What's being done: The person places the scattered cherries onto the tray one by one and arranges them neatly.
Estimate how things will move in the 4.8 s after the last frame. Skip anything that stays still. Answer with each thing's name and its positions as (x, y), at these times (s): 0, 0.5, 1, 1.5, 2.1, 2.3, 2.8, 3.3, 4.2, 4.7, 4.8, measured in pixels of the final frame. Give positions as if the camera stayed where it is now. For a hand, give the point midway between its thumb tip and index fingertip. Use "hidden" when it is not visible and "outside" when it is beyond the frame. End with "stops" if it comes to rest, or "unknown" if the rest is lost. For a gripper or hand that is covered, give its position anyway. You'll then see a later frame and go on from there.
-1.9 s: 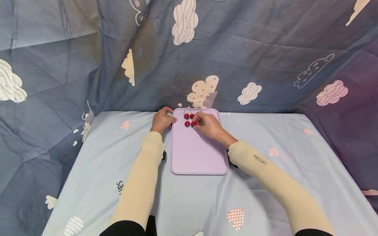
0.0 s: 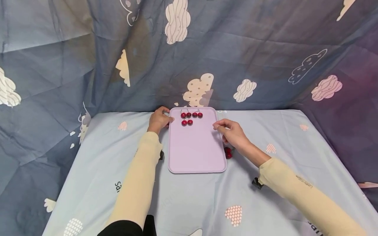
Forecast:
red cherry: hidden (236, 143) (235, 135) (234, 125) (205, 120) (200, 120) (197, 122) stops
right hand: (221, 126) (241, 135) (241, 142) (239, 125) (211, 120) (206, 120) (203, 123) (202, 122) (231, 146) (232, 150) (233, 149)

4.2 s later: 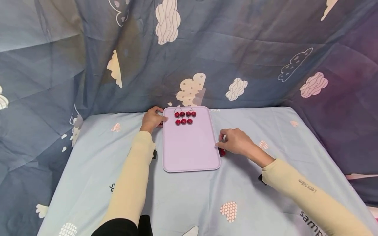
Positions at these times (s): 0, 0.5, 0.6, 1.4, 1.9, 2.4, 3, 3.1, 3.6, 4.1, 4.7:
dark red cherry: (220, 149) (221, 150) (221, 150) (203, 124) (198, 121) stops
red cherry: (222, 153) (222, 153) (222, 153) (222, 153) (222, 153) (222, 153) (222, 153) (222, 153) (222, 152) (223, 151) (209, 124)
right hand: (224, 144) (226, 148) (226, 147) (209, 124) (202, 123) (199, 122) (200, 121) (202, 121) (226, 150) (226, 151) (214, 124)

